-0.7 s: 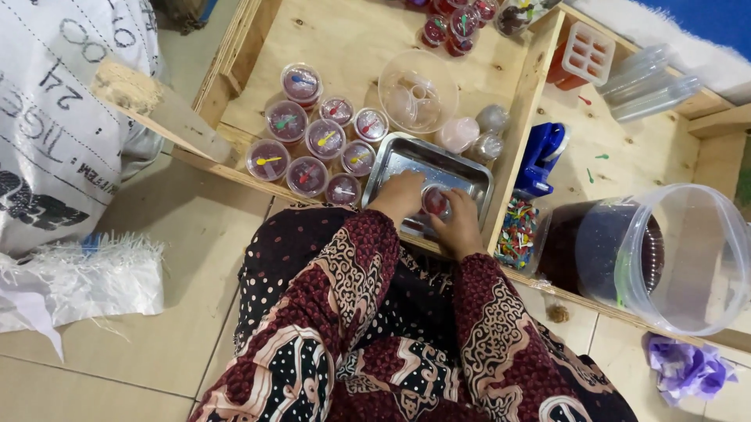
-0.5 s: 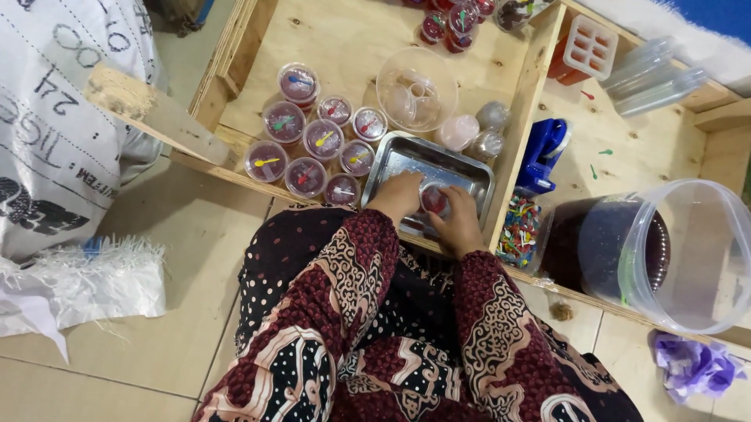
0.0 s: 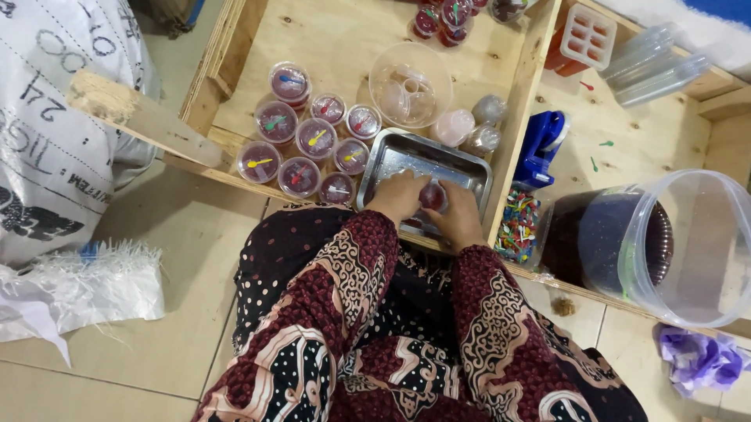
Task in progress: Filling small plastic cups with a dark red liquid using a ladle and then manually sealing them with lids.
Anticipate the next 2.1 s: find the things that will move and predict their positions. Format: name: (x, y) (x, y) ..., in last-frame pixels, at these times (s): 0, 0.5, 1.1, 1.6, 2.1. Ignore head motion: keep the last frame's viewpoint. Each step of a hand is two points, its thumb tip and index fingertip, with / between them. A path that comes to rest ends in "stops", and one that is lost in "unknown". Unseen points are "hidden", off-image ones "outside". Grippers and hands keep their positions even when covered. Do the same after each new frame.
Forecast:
left hand: (419, 202)/(426, 177) (421, 201)/(428, 179) (421, 196)/(430, 183) (423, 212)/(427, 183) (426, 216)/(431, 181)

